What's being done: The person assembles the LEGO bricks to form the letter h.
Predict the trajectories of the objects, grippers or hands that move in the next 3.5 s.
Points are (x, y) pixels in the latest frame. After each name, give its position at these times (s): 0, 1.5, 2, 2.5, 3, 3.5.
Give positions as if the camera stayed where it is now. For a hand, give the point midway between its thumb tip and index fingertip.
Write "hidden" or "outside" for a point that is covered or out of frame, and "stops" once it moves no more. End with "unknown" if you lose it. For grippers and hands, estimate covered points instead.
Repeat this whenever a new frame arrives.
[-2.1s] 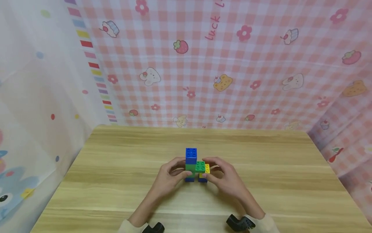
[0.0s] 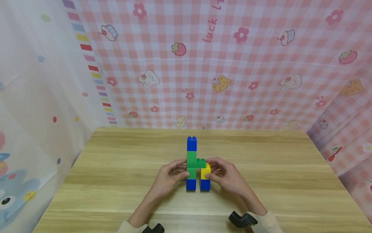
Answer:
left hand: (188, 164) (189, 170) (188, 170) (187, 170) (187, 169) (178, 162)

